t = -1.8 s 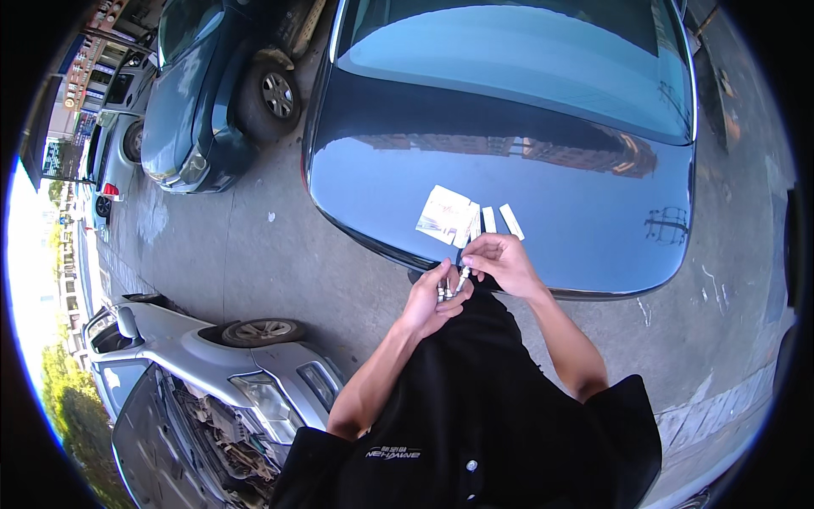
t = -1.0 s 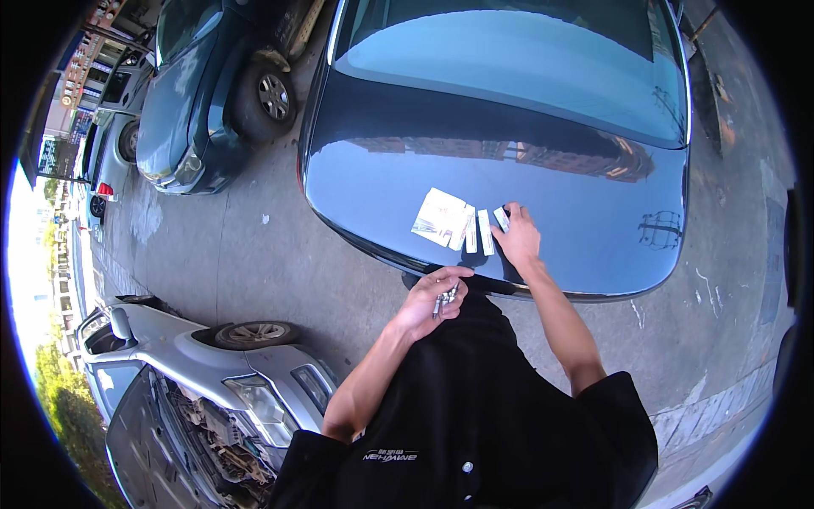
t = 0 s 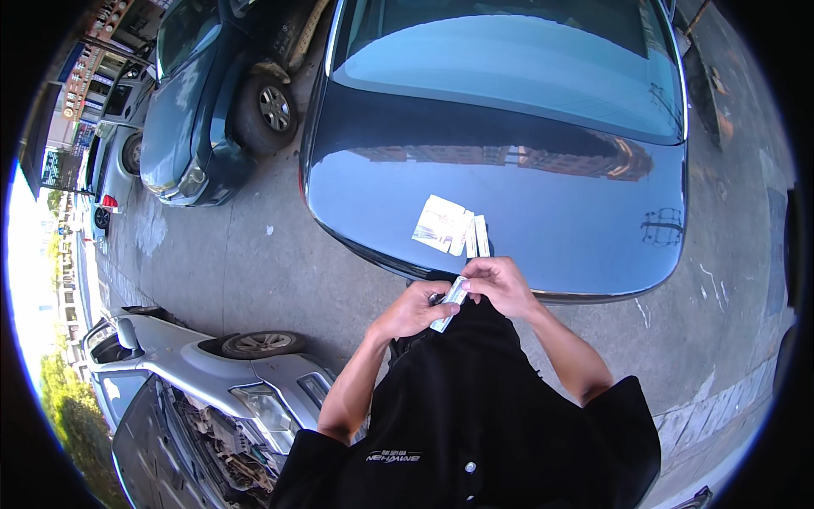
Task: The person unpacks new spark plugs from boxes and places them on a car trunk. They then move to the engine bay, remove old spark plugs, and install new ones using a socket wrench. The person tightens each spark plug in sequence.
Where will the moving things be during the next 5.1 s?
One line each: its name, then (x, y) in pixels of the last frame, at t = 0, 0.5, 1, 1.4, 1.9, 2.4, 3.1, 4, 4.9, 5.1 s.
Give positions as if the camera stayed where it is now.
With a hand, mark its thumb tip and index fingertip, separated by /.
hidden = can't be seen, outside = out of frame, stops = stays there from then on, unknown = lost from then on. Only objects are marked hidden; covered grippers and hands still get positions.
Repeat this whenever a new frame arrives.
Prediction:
bunch of new spark plugs: (435, 299) (434, 300) hidden hidden hidden hidden (440, 303) (444, 296) (395, 375) (365, 425)
small white spark plug box: (449, 305) (450, 305) (447, 309) (447, 308) (448, 308) (433, 292) (460, 304) (498, 256) (492, 242) (492, 242)
new spark plug: hidden hidden hidden hidden hidden (474, 272) (485, 262) (465, 285) (409, 347) (356, 398)
left hand: (458, 311)/(464, 301) (459, 306)/(460, 308) (453, 306)/(454, 314) (454, 305)/(453, 313) (456, 304)/(453, 312) (440, 290)/(452, 295) (468, 310)/(464, 309) (472, 292)/(469, 303) (390, 359)/(403, 351) (338, 416)/(349, 394)
right hand: (464, 280)/(465, 285) (470, 275)/(466, 279) (469, 283)/(463, 285) (468, 282)/(461, 285) (468, 275)/(464, 280) (482, 253)/(478, 259) (486, 257)/(490, 250) (496, 246)/(506, 236) (403, 325)/(403, 333) (349, 392)/(351, 392)

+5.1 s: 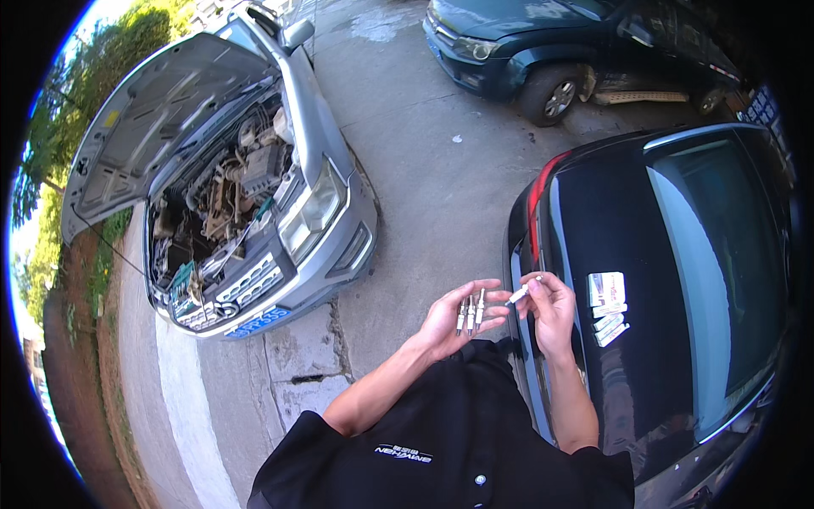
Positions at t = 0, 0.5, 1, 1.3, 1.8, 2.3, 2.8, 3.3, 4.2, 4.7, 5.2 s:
bunch of new spark plugs: (471, 313) (310, 340) (221, 330) (196, 333) (170, 331) (171, 325) (174, 282) (156, 257) (160, 254) (148, 249) (148, 253)
new spark plug: (521, 291) (313, 308) (224, 316) (198, 320) (172, 323) (172, 316) (183, 262) (227, 198) (225, 207) (230, 208) hidden
left hand: (472, 282)/(500, 283) (301, 317)/(313, 306) (224, 316)/(227, 318) (197, 320)/(199, 321) (170, 317)/(173, 318) (170, 312)/(174, 311) (171, 275)/(177, 269) (154, 252)/(163, 240) (160, 249)/(165, 242) (147, 244)/(150, 236) (146, 249)/(152, 240)
right hand: (532, 283)/(521, 284) (306, 308)/(305, 302) (220, 319)/(224, 312) (194, 321)/(198, 316) (183, 294)/(186, 294) (171, 313)/(174, 307) (183, 258)/(185, 258) (227, 193)/(228, 193) (224, 204)/(225, 202) (229, 206)/(230, 206) (235, 204)/(240, 206)

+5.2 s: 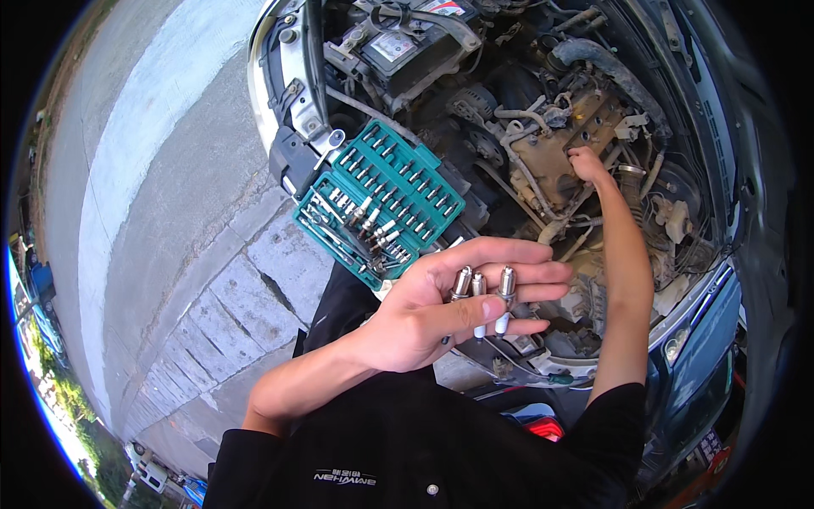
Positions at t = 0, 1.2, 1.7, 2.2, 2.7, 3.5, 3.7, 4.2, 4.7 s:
bunch of new spark plugs: (481, 300) (397, 331) (376, 328) (351, 323) (331, 299) (329, 333) (338, 333) (354, 335) (385, 344)
old discolored spark plug: hidden hidden hidden (365, 209) (386, 264) (424, 300) (428, 302) (449, 302) (457, 314)
left hand: (502, 306)/(538, 247) (411, 324)/(427, 296) (389, 319)/(403, 290) (362, 310)/(379, 282) (339, 284)/(358, 247) (360, 353)/(380, 257) (366, 352)/(382, 255) (383, 356)/(404, 261) (422, 363)/(448, 273)
right hand: (573, 156)/(567, 152) (571, 148)/(578, 156) (503, 156)/(503, 151) (382, 194)/(379, 190) (404, 281)/(405, 262) (424, 345)/(439, 317) (427, 349)/(442, 321) (454, 353)/(456, 324) (468, 358)/(467, 333)

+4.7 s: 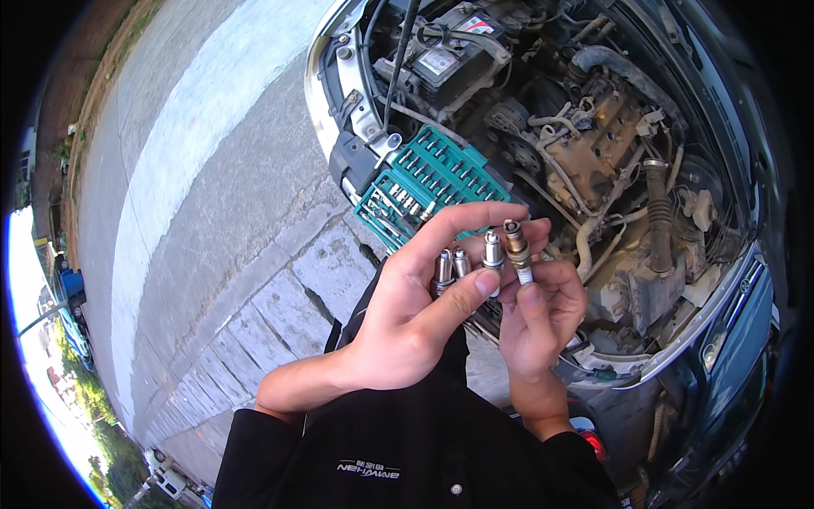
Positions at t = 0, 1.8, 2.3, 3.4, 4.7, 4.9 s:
bunch of new spark plugs: (464, 265) (482, 261) (470, 286) (481, 275) (517, 253) (508, 242)
new spark plug: hidden (549, 226) (616, 138) hidden hidden hidden
left hand: (498, 275)/(511, 205) (495, 248)/(502, 231) (476, 262)/(497, 267) (489, 253)/(505, 254) (530, 232)/(542, 229) (518, 237)/(529, 233)
right hand: (530, 289)/(527, 272) (536, 255)/(535, 248) (625, 138)/(625, 136) (603, 140)/(603, 152) (635, 123)/(636, 122) (629, 121)/(629, 119)

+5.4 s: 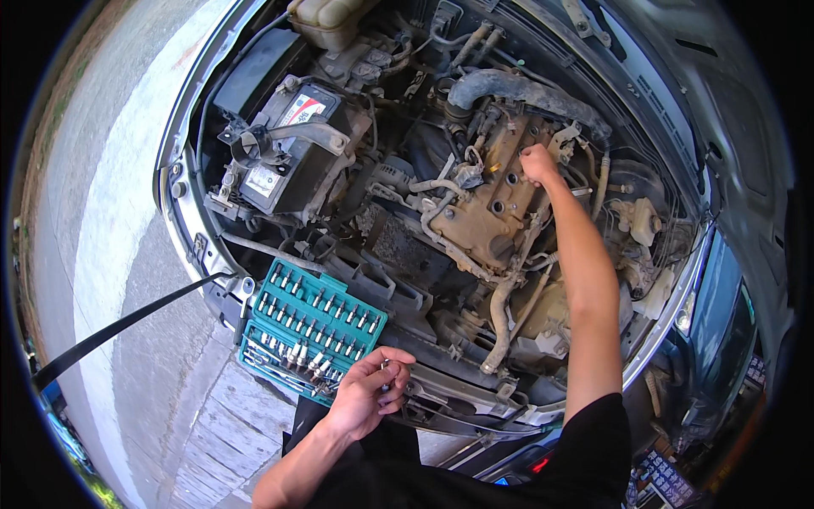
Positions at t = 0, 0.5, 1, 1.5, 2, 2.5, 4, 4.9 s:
bunch of new spark plugs: (384, 375) (394, 366) (403, 357) (518, 179) (537, 131) hidden hidden hidden
long steel spark plug socket wrench: (380, 373) (380, 373) (380, 373) (380, 373) (380, 373) (380, 373) (380, 373) (382, 437)
left hand: (397, 365)/(410, 361) (405, 364)/(420, 359) (401, 328)/(417, 320) (431, 304)/(445, 299) (377, 354)/(392, 361) (386, 351)/(397, 359) (281, 396)/(296, 396) (297, 408)/(297, 398)
right hand: (523, 155)/(522, 161) (519, 155)/(518, 158) (486, 238)/(487, 237) (535, 184)/(529, 179) (548, 127)/(547, 127) (541, 131)/(542, 129) (475, 358)/(478, 363) (379, 434)/(373, 439)

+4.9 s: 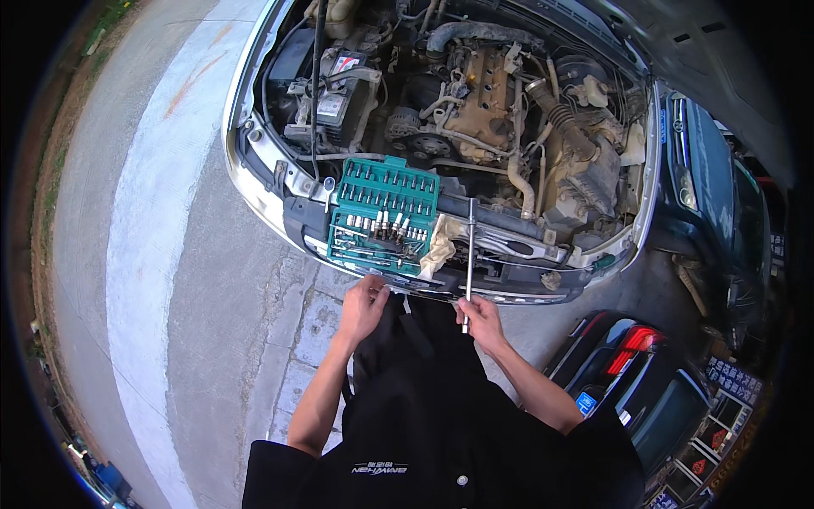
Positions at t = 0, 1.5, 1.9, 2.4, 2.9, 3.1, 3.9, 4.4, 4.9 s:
long steel spark plug socket wrench: (469, 265) (499, 87) (496, 95) stops
left hand: (387, 289)/(383, 284) (335, 360)/(338, 360) (337, 345)/(339, 346) (331, 347)/(334, 348) (332, 351)/(335, 353) (331, 351)/(335, 354) (336, 348)/(339, 351) stops
right hand: (463, 298)/(460, 310) (511, 80)/(515, 75) (505, 87)/(510, 85) stops

